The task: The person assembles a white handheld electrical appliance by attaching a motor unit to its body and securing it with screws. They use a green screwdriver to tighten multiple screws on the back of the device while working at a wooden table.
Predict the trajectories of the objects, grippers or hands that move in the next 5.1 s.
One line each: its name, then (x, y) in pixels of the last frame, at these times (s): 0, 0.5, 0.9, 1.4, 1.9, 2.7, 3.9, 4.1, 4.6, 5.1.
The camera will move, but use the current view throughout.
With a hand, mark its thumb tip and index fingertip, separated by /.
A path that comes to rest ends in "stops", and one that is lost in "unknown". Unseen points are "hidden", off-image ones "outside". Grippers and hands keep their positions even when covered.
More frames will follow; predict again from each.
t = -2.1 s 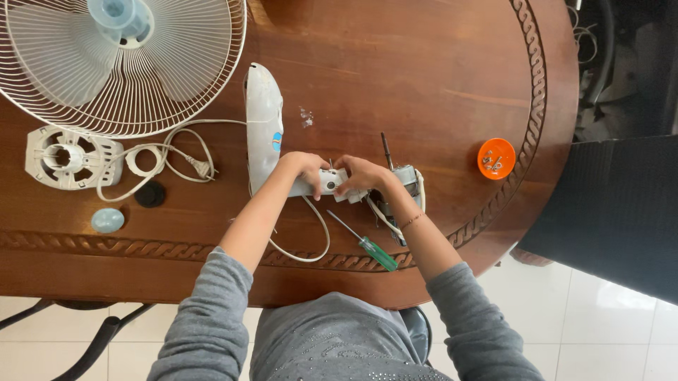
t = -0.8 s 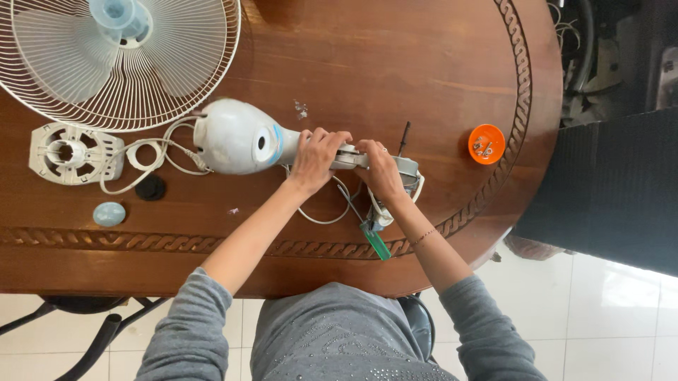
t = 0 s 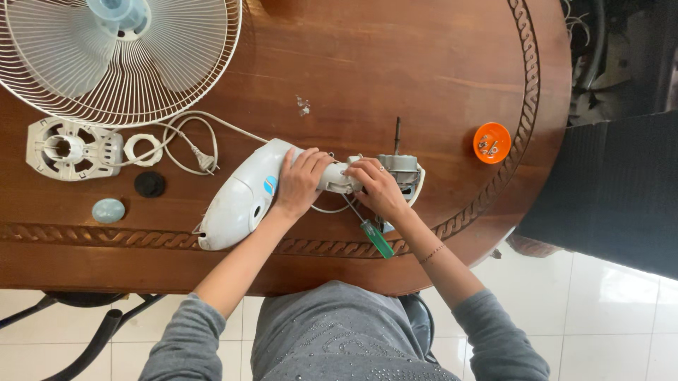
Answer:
white plastic fan stand: (260, 182) (266, 185) (268, 192) (275, 192) stops
green-handled screwdriver: (368, 226) (368, 226) (369, 227) (408, 211) (361, 182) (381, 219) (359, 234) stops
right hand: (357, 191)/(346, 172) (376, 211)/(377, 205) (377, 252)/(385, 231) (423, 216)/(424, 198) (349, 187)/(356, 168) (387, 217)/(387, 205) (378, 181)/(375, 174) (348, 151)/(342, 147) (354, 140)/(344, 132) (340, 137)/(338, 133)

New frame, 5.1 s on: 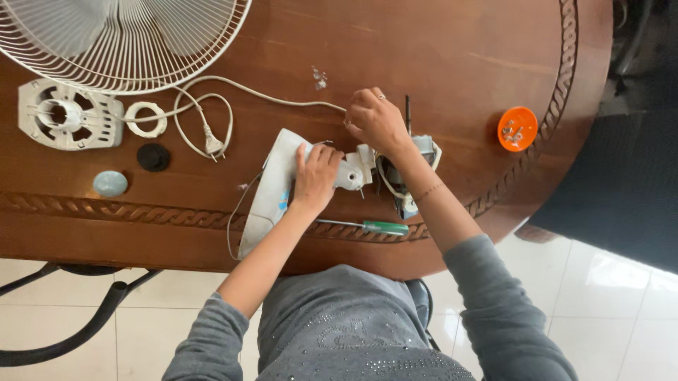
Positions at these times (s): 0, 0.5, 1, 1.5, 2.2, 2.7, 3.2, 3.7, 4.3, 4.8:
white plastic fan stand: (279, 175) (277, 179) (278, 181) (265, 153) (258, 134) (259, 144) (268, 161) (281, 162) (285, 145) (285, 145)
grey metal fan motor: (417, 159) (417, 159) (414, 171) (415, 151) (409, 146) stops
silver bolt: hidden hidden hidden (348, 191) (348, 191) (345, 184) (345, 206) (381, 204) (430, 196) (492, 164)
small metal nut: (346, 124) (348, 170) (348, 207) (348, 207) (348, 207) (348, 207) (346, 208) (377, 202) (426, 193) (486, 158)
left hand: (332, 180)/(340, 154) (325, 181)/(336, 158) (334, 186)/(342, 167) (334, 160)/(342, 133) (333, 153)/(341, 122) (335, 157)/(341, 127) (333, 164)/(339, 139) (333, 168)/(343, 142) (431, 203)/(434, 193) (488, 162)/(486, 156)
right hand: (350, 125)/(348, 120) (348, 214)/(353, 210) (392, 220)/(432, 193) (412, 197)/(437, 165) (371, 214)/(385, 199) (345, 189)/(343, 174) (345, 210)/(344, 199) (377, 211)/(380, 201) (430, 201)/(428, 187) (494, 167)/(494, 152)

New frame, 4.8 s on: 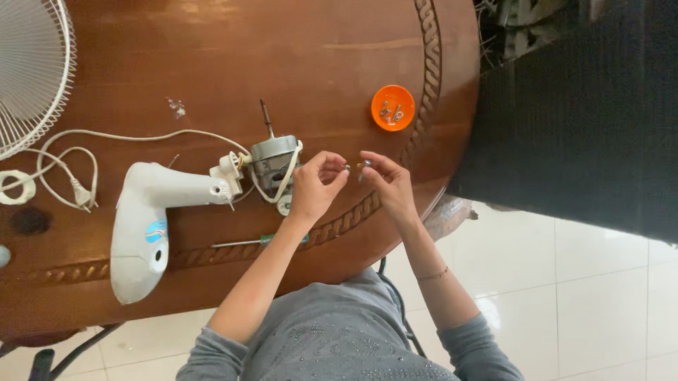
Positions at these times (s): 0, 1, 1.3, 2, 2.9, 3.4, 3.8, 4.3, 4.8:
silver bolt: (363, 168) (369, 156) (372, 156) (380, 154) (381, 154) (388, 147) (403, 100) (389, 92) (401, 105)
small metal nut: (347, 166) (362, 156) (365, 156) (374, 157) (375, 156) (382, 150) (397, 104) (378, 103) (380, 104)
left hand: (345, 171)/(342, 165) (366, 162)/(364, 149) (366, 161)/(368, 147) (371, 152)/(366, 141) (376, 156)/(380, 134) (376, 159)/(384, 136) (378, 141)/(380, 106) (380, 151)/(386, 120) (381, 146)/(387, 118)
right hand: (364, 171)/(363, 155) (376, 153)/(379, 169) (379, 153)/(383, 170) (382, 152)/(384, 171) (388, 153)/(381, 168) (396, 148)/(390, 165) (406, 109)/(405, 110) (388, 104)/(391, 94) (409, 115)/(401, 105)

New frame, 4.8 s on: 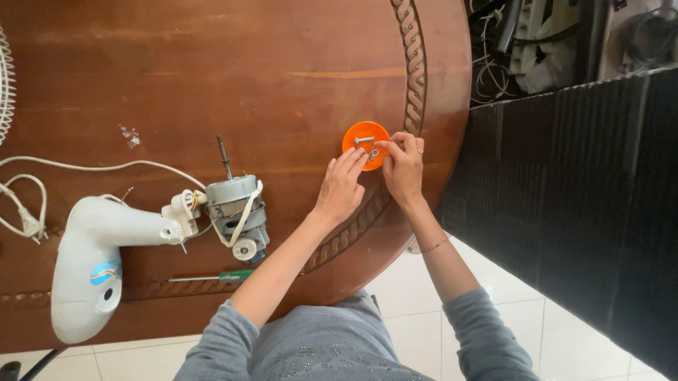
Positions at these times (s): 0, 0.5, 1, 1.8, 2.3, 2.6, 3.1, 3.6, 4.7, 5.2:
white plastic fan stand: (90, 246) (90, 246) (90, 246) (130, 248) (86, 239) (59, 230) (44, 265) (98, 274) (22, 258) (55, 292)
grey metal fan motor: (236, 207) (236, 207) (236, 207) (269, 213) (263, 209) (257, 206) (263, 199) (257, 206) (250, 236) (251, 236)
left hand: (356, 184)/(365, 155) (326, 226)/(318, 222) (209, 259)/(174, 235) (211, 233)/(207, 204) (189, 235)/(203, 194) (173, 216)/(192, 189) (170, 240)/(190, 210) (176, 251)/(183, 209) (174, 255)/(170, 219) (189, 254)/(169, 231)
right hand: (388, 153)/(379, 143) (377, 189)/(373, 184) (282, 248)/(302, 220) (270, 231)/(304, 194) (262, 226)/(296, 194) (252, 228)/(286, 190) (259, 225)/(295, 189) (255, 235)/(292, 189) (220, 242)/(206, 234) (218, 242)/(206, 233)

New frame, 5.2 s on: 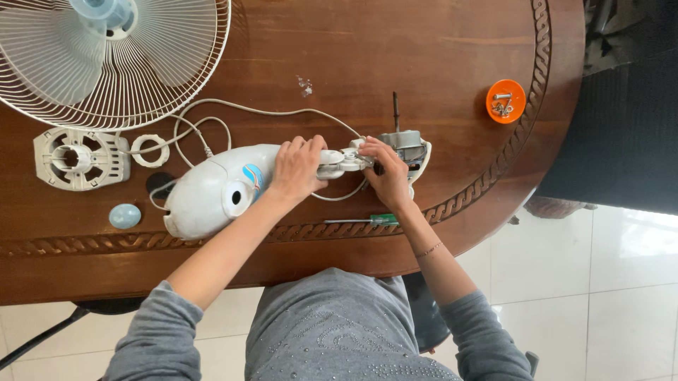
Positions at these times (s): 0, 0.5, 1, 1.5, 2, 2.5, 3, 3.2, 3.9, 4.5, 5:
white plastic fan stand: (235, 183) (240, 182) (242, 181) (245, 177) (243, 175) (249, 183) (250, 184) (253, 186) (296, 162) (315, 163) (322, 165)
grey metal fan motor: (405, 155) (404, 153) (403, 147) (404, 146) (406, 149) (398, 150) (399, 147) (395, 144) (423, 115) (425, 109) (424, 91)
left hand: (324, 181)/(321, 152) (333, 183)/(335, 155) (335, 181)/(336, 152) (338, 176)/(338, 150) (331, 182)/(325, 137) (301, 167)/(307, 142) (302, 162)/(306, 140) (303, 166)/(306, 140) (334, 134)/(331, 116) (328, 173)/(283, 126) (310, 156)/(277, 142)
right hand: (362, 166)/(361, 152) (363, 168)/(363, 149) (364, 161)/(365, 157) (364, 159)/(366, 156) (355, 168)/(358, 142) (403, 163)/(428, 120) (391, 171)/(412, 140) (391, 168)/(409, 138) (416, 142)/(437, 108) (420, 133)/(436, 103) (418, 108)/(432, 81)

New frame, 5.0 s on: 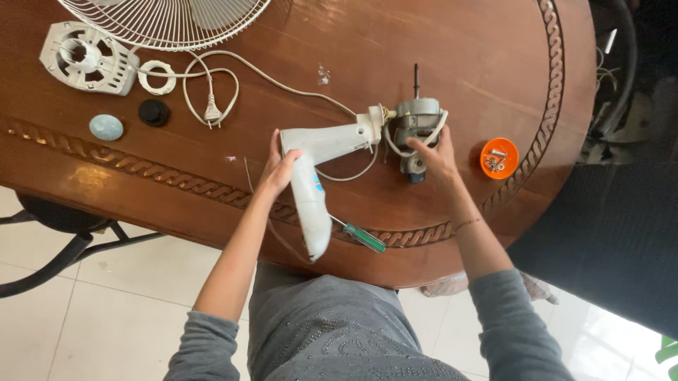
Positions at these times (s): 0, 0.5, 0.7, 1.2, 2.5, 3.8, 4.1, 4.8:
white plastic fan stand: (307, 164) (327, 159) (328, 153) (336, 150) (381, 127) (379, 148) (383, 130) (363, 106)
grey metal fan motor: (417, 125) (411, 74) (402, 63) stops
green-handled screwdriver: (350, 230) (350, 230) (350, 230) (350, 230) (350, 230) (350, 230) (350, 230) (401, 222)
left hand: (299, 152)/(273, 130) (317, 155)/(284, 143) (315, 145)/(285, 135) (323, 143)/(288, 134) (321, 134)/(351, 155) (392, 147)/(391, 113) (393, 117)/(396, 94) (366, 87)/(371, 70)
right hand: (409, 140)/(428, 122) (408, 95)/(428, 62) (421, 88)/(457, 63) (392, 223)/(392, 206) (408, 177)/(425, 154) (499, 136)/(498, 126) (403, 202)/(400, 194) (404, 238)/(424, 229)

